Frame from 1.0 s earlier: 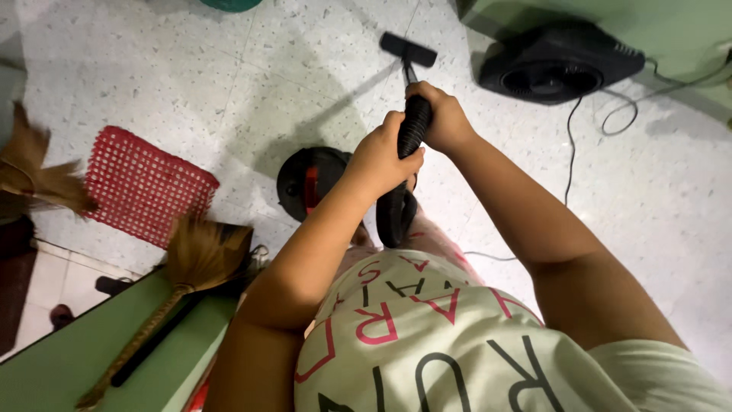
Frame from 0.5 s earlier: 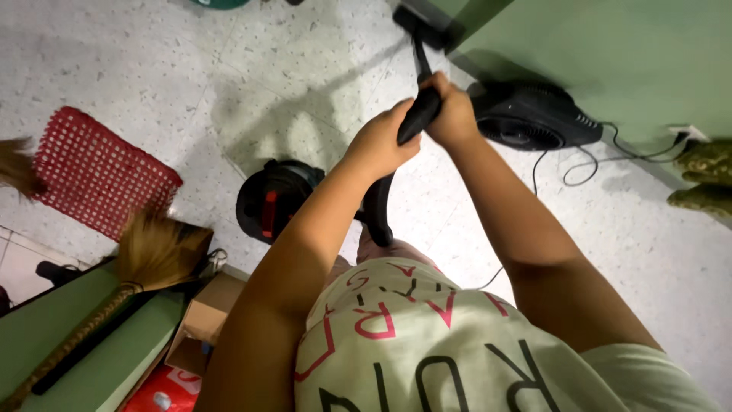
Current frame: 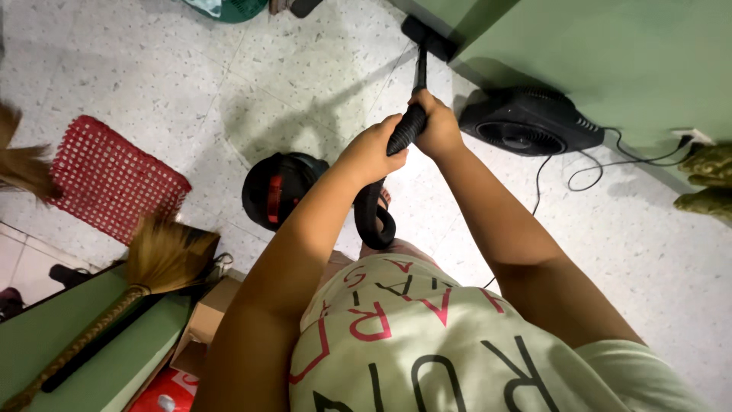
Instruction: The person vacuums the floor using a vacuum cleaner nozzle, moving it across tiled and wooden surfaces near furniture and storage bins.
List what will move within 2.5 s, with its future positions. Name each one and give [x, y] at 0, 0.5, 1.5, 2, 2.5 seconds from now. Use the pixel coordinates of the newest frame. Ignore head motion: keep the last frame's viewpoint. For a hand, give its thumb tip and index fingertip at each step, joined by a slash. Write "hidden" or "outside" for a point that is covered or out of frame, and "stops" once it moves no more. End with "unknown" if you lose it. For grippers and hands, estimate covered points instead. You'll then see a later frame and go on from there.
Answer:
black vacuum wand with floor nozzle and hose: [420, 94] [387, 127] [408, 120] [381, 147] [367, 146]
left hand: [407, 153]/[401, 113] [375, 185]/[367, 150] [401, 178]/[401, 138] [383, 214]/[372, 173] [359, 210]/[354, 170]
right hand: [406, 120]/[413, 102] [377, 154]/[381, 133] [401, 140]/[412, 125] [377, 176]/[379, 154] [359, 173]/[360, 158]

